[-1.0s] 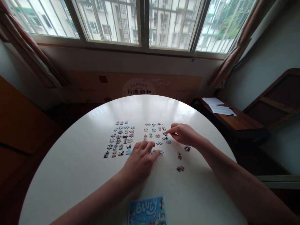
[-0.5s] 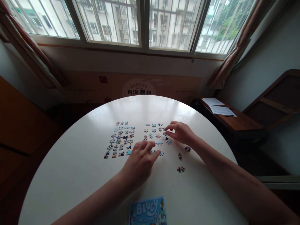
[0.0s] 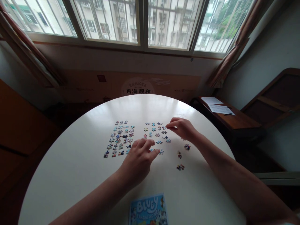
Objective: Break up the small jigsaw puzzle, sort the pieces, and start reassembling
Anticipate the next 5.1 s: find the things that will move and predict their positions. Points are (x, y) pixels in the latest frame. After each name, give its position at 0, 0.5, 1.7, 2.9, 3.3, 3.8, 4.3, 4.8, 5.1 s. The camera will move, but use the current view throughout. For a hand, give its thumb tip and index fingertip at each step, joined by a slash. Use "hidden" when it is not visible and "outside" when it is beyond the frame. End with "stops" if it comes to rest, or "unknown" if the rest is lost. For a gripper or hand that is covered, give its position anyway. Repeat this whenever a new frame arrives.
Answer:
pink patterned puzzle piece: (180, 155) (179, 154) (171, 150) (168, 147) stops
dark multicolored puzzle piece: (180, 167) (180, 167) (179, 164) (167, 153) stops
tan patterned puzzle piece: hidden hidden hidden (179, 132) (167, 124) stops
dark blue puzzle piece: (187, 147) (187, 147) (187, 147) (187, 147) (187, 147) (187, 147) (186, 144) (169, 128) (169, 129)
left hand: (147, 153)/(159, 152) (159, 170)/(171, 167) (168, 170)/(177, 165) (142, 153)/(153, 153) (126, 147)/(138, 145) (126, 148)/(138, 147) (127, 148)/(139, 147) (125, 145)/(136, 145) (125, 146)/(136, 146)
right hand: (169, 128)/(166, 129) (184, 152)/(178, 157) (175, 150)/(173, 150) (184, 133)/(180, 134) (169, 124)/(168, 125) (185, 137)/(183, 136) (187, 145)/(185, 143) (170, 129)/(169, 127) (172, 123)/(168, 124)

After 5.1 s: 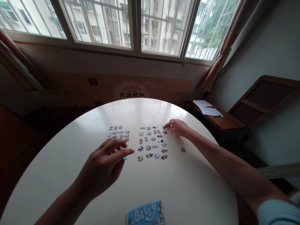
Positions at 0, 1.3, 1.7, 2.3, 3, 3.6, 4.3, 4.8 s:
left hand: (122, 153)/(133, 153) (112, 155)/(121, 161) unknown
right hand: (167, 127)/(164, 128) (171, 133)/(169, 133) (167, 130)/(165, 129) (167, 142)/(168, 128) (156, 139)/(156, 129) unknown

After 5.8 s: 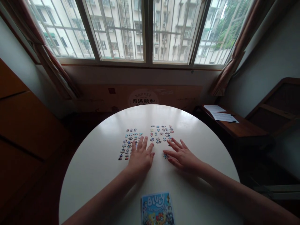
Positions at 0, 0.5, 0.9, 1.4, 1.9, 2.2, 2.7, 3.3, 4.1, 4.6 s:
blue and white puzzle piece: (166, 156) (165, 150) (166, 145) hidden hidden hidden hidden hidden hidden hidden
left hand: (153, 152)/(153, 144) (160, 151)/(160, 145) (163, 153)/(164, 145) (165, 151)/(166, 143) (167, 139)/(167, 134) (166, 139)/(167, 135) (169, 140)/(169, 137) (171, 143)/(171, 141) (166, 141)/(167, 138) (125, 135)/(128, 141)
right hand: (168, 159)/(163, 152) (170, 154)/(165, 151) (178, 144)/(172, 142) (175, 143)/(172, 140) (179, 137)/(176, 136) (175, 141)/(171, 137) (178, 140)/(176, 140) (176, 138)/(174, 138) (177, 133)/(173, 134) (180, 130)/(175, 128)

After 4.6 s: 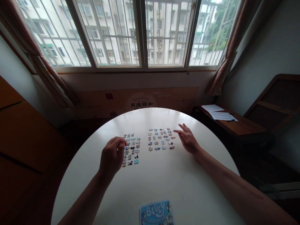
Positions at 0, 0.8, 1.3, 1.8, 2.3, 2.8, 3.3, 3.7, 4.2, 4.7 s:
left hand: (121, 141)/(125, 147) (143, 175)/(132, 179) (150, 200)/(140, 198) (154, 203)/(142, 200) (139, 159)/(126, 168) (109, 140)/(113, 143) (114, 146)/(119, 144) (114, 146)/(117, 143) (135, 138)/(137, 137) (140, 141)/(141, 139)
right hand: (178, 132)/(173, 131) (187, 128)/(184, 124) (176, 140)/(172, 137) (177, 144)/(172, 141) (176, 146)/(170, 144) (176, 147)/(170, 145) (184, 152)/(185, 151) (186, 150)/(188, 153) (188, 148)/(185, 151) (188, 146)/(183, 149)

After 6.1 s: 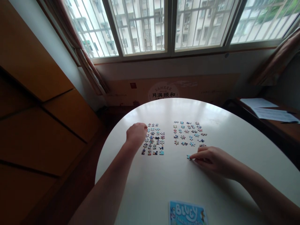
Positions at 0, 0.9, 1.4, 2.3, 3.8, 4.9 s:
light blue edge puzzle piece: (189, 157) (191, 156) (193, 154) stops
light blue edge puzzle piece: (149, 130) (148, 125) (188, 153) stops
left hand: (147, 130)/(148, 130) (148, 127)/(148, 127) (185, 153)/(188, 153) (188, 151)/(189, 153) (188, 152)/(189, 153) (149, 128)/(151, 127)
right hand: (196, 161)/(189, 161) (200, 159)/(192, 159) (201, 156)/(195, 158) (201, 156)/(194, 157) (201, 154)/(198, 154) (199, 148)/(198, 150)

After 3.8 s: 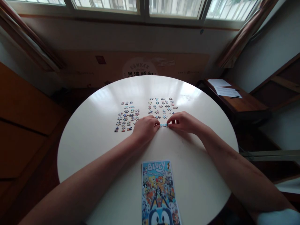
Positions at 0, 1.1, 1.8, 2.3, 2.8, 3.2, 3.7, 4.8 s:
pale blue puzzle piece: hidden (124, 108) (124, 108) (121, 108) (117, 115) (120, 118) (120, 118) (157, 127)
left hand: (159, 125)/(160, 126) (120, 108)/(122, 107) (122, 109)/(123, 109) (121, 110)/(121, 110) (115, 117)/(116, 117) (118, 123)/(122, 120) (119, 122)/(122, 120) (157, 130)/(159, 129)
right hand: (170, 126)/(168, 126) (168, 120)/(167, 122) (168, 119)/(166, 121) (166, 121)/(165, 124) (167, 121)/(166, 124) (167, 121)/(166, 123) (167, 121)/(166, 123) (166, 126)/(163, 126)

